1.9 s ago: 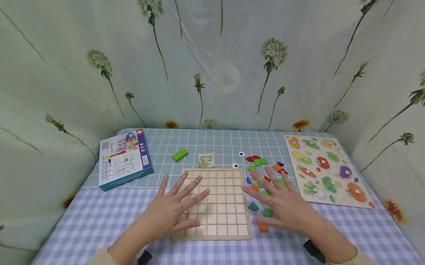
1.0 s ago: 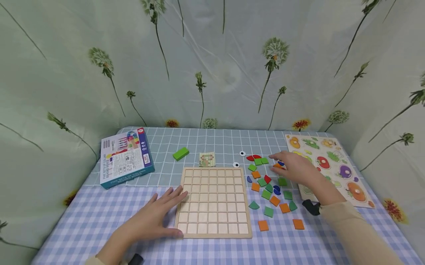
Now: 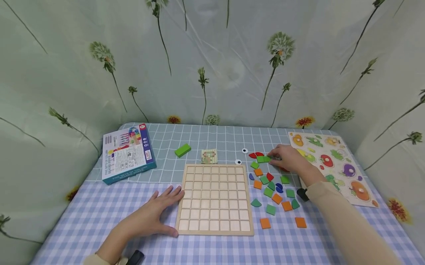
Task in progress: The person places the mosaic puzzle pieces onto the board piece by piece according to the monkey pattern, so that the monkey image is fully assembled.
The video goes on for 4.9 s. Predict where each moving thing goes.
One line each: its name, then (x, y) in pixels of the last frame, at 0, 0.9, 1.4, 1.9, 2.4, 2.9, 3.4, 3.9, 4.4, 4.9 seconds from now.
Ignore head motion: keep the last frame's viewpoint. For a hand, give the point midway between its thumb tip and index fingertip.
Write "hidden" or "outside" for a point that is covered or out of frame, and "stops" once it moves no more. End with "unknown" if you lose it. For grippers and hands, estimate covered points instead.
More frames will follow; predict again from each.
light green square tile: (266, 158) (267, 158) (268, 157) (248, 160) (230, 171) (224, 177) stops
right hand: (267, 161) (268, 161) (268, 159) (249, 163) (230, 175) (225, 180) (224, 180) (223, 179) (232, 169) (259, 159)

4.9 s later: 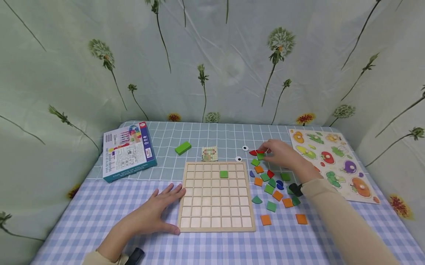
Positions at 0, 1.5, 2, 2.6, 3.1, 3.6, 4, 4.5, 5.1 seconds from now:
light green square tile: (261, 157) (261, 157) (262, 156) (257, 155) (238, 159) (223, 170) (217, 173) stops
right hand: (259, 156) (261, 157) (262, 157) (257, 157) (239, 161) (223, 171) (217, 175) stops

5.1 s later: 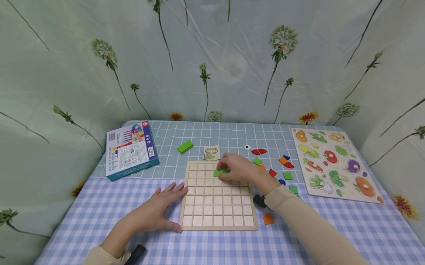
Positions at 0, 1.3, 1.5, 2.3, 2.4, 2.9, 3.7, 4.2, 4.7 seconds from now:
light green square tile: (258, 161) (257, 161) (258, 160) (258, 160) (258, 159) (252, 157) (220, 169) (211, 173) (209, 174)
right hand: (216, 176) (255, 163) (255, 163) (256, 163) (256, 163) (250, 160) (217, 172) (208, 175) (206, 176)

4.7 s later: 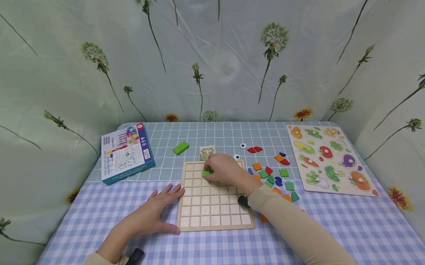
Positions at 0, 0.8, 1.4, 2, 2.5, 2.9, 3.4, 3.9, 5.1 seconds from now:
red quarter-circle tile: (251, 150) (251, 150) (251, 150) (251, 150) (252, 151) (252, 153) (251, 155) (249, 155) (239, 155)
right hand: (203, 177) (204, 173) (247, 154) (251, 153) (251, 154) (251, 156) (251, 156) (249, 157) (238, 158)

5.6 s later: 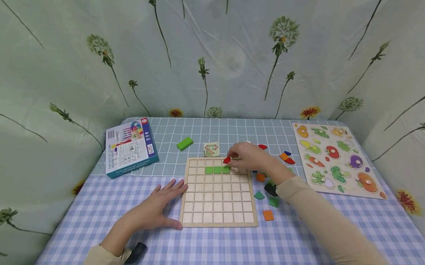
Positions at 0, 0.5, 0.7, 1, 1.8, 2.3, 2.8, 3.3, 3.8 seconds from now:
red quarter-circle tile: (227, 160) (209, 167) (204, 169) (202, 170) stops
right hand: (226, 163) (210, 169) (205, 171) (202, 172) (200, 173) (211, 164) (241, 155) (257, 163) (259, 165)

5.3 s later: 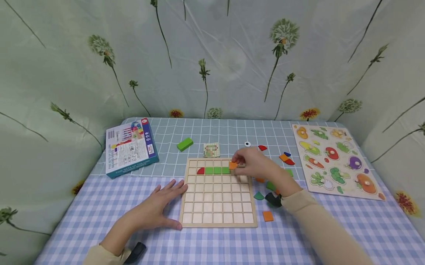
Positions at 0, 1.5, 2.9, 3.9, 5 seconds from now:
orange square tile: (233, 166) (200, 178) stops
right hand: (232, 169) (199, 180) (197, 179) (246, 152) (260, 149)

